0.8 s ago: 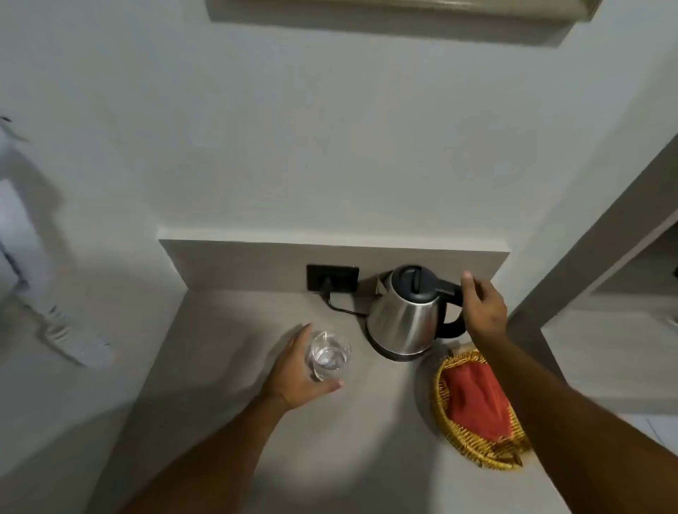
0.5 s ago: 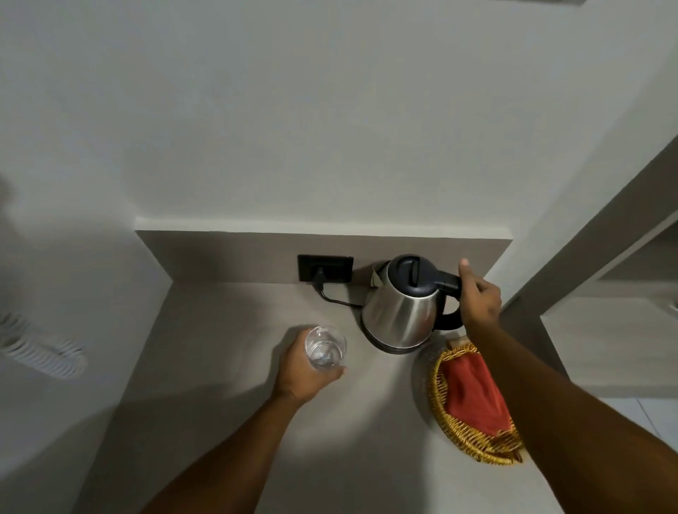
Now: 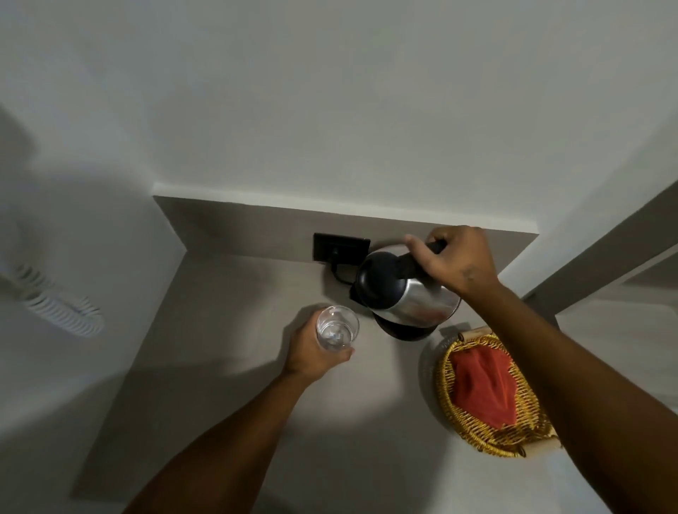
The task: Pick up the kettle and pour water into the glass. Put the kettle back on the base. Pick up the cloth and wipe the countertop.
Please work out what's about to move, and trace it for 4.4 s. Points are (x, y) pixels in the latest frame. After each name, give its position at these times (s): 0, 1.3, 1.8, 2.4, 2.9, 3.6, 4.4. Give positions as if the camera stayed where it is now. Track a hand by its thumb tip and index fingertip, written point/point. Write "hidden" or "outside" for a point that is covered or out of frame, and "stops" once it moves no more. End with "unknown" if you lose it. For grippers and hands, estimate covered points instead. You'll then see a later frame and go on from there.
stainless steel electric kettle: (408, 286) (392, 267) (388, 272) (403, 288) (415, 284) (420, 288) (420, 288)
red cloth: (483, 385) (483, 385) (483, 385) (483, 385) (483, 385) (483, 385) (483, 355)
left hand: (354, 356)/(333, 315) (351, 356)/(331, 316) (350, 358)/(333, 317) (351, 359)/(336, 319) (349, 358)/(331, 318) (350, 358)/(332, 316) (335, 367)/(311, 320)
right hand: (409, 235)/(426, 260) (325, 267)/(368, 264) (323, 265)/(365, 263) (435, 239)/(444, 263) (470, 248)/(467, 274) (514, 283)/(496, 291) (467, 356)/(485, 344)

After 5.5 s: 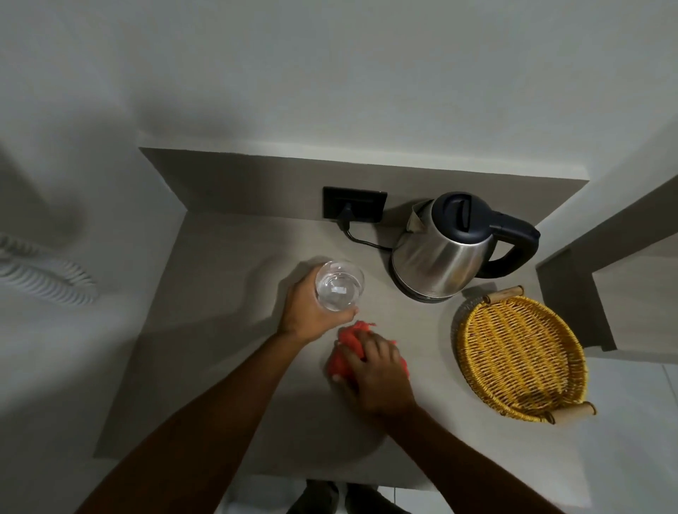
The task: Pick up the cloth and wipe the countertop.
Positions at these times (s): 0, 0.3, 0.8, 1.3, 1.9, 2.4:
clear drinking glass: (338, 287) (317, 269) (316, 280) (335, 294) (343, 302) (344, 304)
red cloth: (360, 351) (349, 308) (345, 334) (390, 317) (396, 316) (497, 326)
left hand: (358, 312)/(337, 267) (342, 291)/(316, 256) (340, 305)/(319, 262) (353, 321)/(333, 274) (360, 330)/(342, 284) (362, 330)/(345, 285)
right hand: (334, 376)/(340, 346) (323, 322)/(333, 297) (320, 356)/(327, 327) (374, 328)/(388, 303) (381, 324)/(396, 299) (478, 329)/(501, 316)

